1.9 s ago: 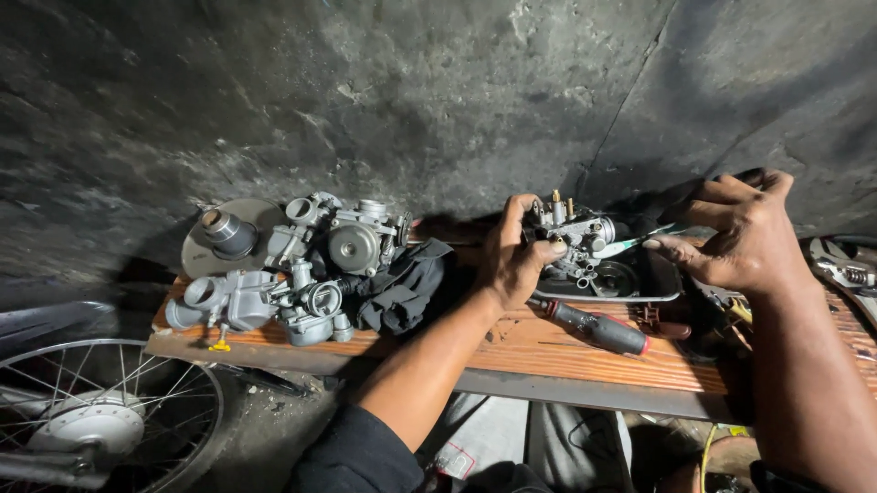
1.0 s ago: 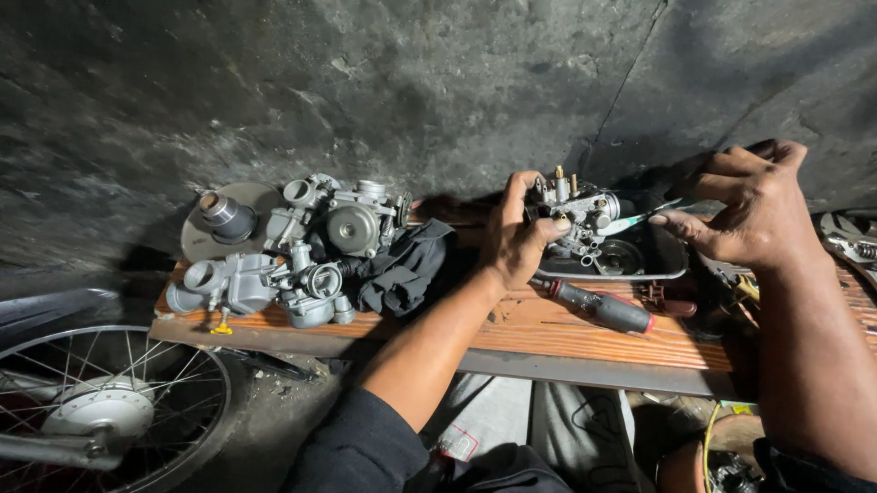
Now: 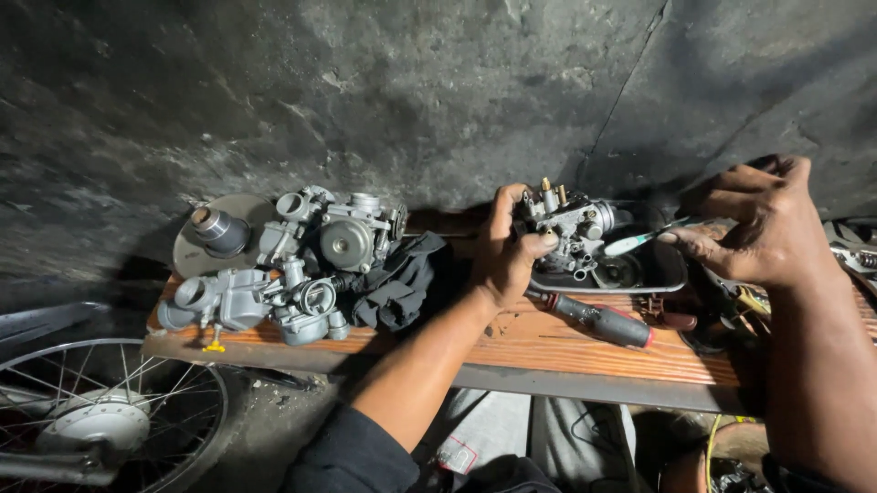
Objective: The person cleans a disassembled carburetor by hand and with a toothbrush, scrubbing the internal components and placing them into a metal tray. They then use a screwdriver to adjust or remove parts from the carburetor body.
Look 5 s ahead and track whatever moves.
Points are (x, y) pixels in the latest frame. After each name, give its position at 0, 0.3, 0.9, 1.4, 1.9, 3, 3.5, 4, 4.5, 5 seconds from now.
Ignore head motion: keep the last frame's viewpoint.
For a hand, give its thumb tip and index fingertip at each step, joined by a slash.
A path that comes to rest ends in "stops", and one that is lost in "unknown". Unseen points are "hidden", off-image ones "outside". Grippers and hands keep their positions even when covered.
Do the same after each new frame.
carburetor body with brass jets: (566, 231) (557, 226) (558, 221) (554, 216) (550, 210) (536, 209) (512, 233) (499, 282) (487, 298) (484, 298)
green and white toothbrush: (630, 242) (626, 248) (615, 254) (609, 256) (608, 254) (621, 248) (624, 246) stops
left hand: (545, 240)/(536, 201) (532, 235)/(520, 193) (548, 240)/(528, 193) (559, 246)/(530, 201) (569, 247)/(529, 206) (541, 240)/(509, 193) (526, 274)/(484, 191) (517, 324)/(484, 237) (500, 345)/(463, 285) (509, 343)/(458, 284)
right hand: (674, 242)/(696, 225) (660, 246)/(686, 226) (646, 259)/(665, 240) (640, 257)/(650, 233) (644, 250)/(652, 230) (665, 232)/(671, 216) (695, 201)/(731, 217) (787, 217)/(799, 202) (619, 358)/(627, 327) (604, 341)/(621, 302)

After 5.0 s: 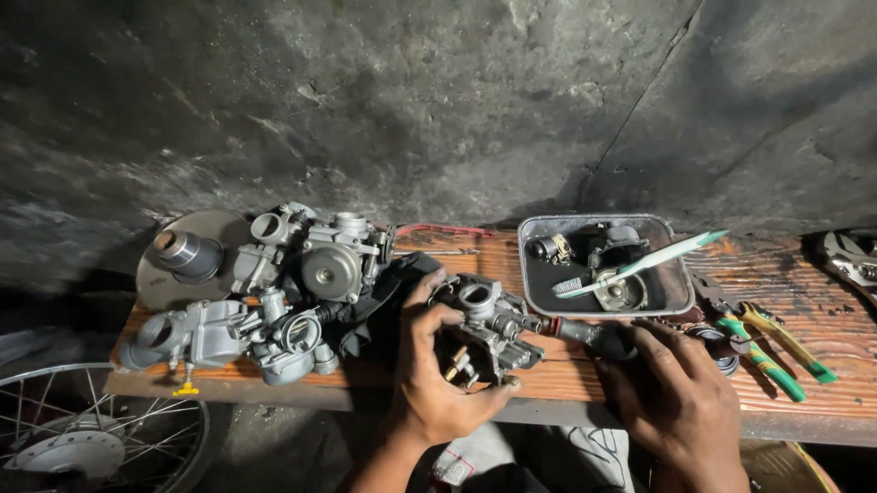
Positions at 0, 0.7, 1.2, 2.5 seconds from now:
screwdriver with black and red handle: (595, 338) (596, 339) (668, 377) (689, 381)
right hand: (610, 366)/(628, 326) (615, 376)/(634, 331) (695, 402)/(727, 377) (746, 406)/(782, 386)

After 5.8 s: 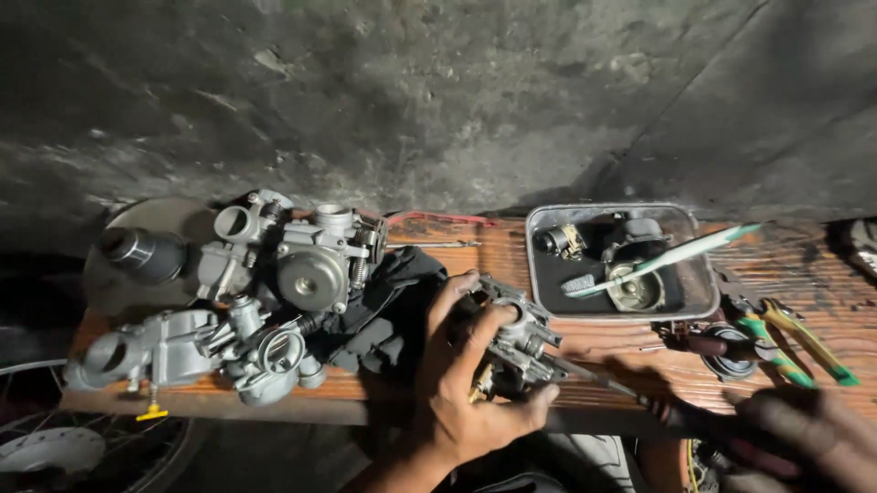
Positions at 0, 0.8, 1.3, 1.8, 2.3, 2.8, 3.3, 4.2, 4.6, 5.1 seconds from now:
screwdriver with black and red handle: (713, 429) (716, 406) (705, 402) (713, 395) (711, 396) (715, 396) (715, 389) (720, 392) stops
right hand: (721, 458)/(735, 391) (769, 435)/(786, 371) (756, 445)/(770, 386) (758, 430)/(780, 381) (765, 427)/(779, 379) (778, 433)/(789, 379) (778, 431)/(790, 373) (773, 433)/(797, 376) (770, 439)/(785, 380) (792, 436)/(786, 376)

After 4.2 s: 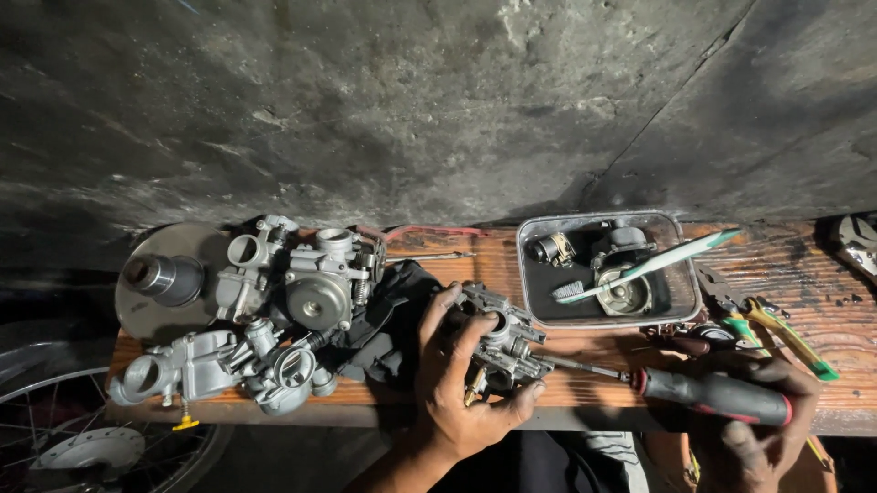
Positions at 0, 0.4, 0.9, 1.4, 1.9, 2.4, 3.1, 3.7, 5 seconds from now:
right hand: (733, 429)/(764, 376) (733, 434)/(755, 380) (747, 432)/(750, 377) (752, 424)/(758, 364) (764, 438)/(756, 373) (760, 432)/(757, 362) (759, 408)/(755, 369) (741, 430)/(765, 377) (769, 422)/(761, 380)

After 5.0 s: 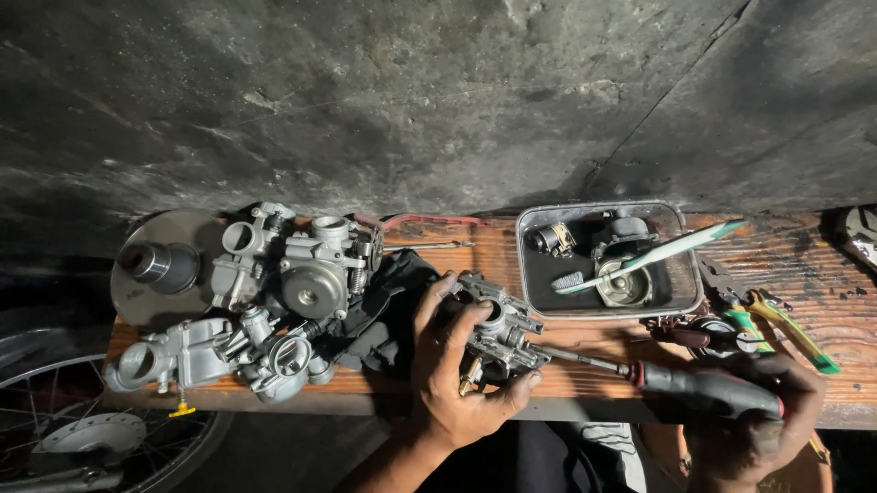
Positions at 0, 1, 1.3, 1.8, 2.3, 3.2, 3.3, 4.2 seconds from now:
carburetor body with brass jets: (497, 334) (497, 334) (496, 334) (493, 334) (490, 341) (480, 340) (477, 338) (486, 340)
screwdriver with black and red handle: (691, 385) (690, 384) (689, 380) (703, 383) (597, 350) hidden hidden (598, 345)
left hand: (535, 373)/(484, 307) (535, 374)/(487, 309) (534, 374)/(487, 309) (534, 374)/(482, 308) (530, 379)/(479, 313) (522, 398)/(476, 326) (518, 398)/(475, 325) (522, 391)/(474, 318)
right hand: (768, 417)/(762, 374) (723, 416)/(775, 362) (740, 406)/(766, 358) (724, 416)/(780, 394) (602, 377)/(617, 361) (531, 363)/(532, 353) (526, 367)/(529, 355) (654, 365)/(664, 334)

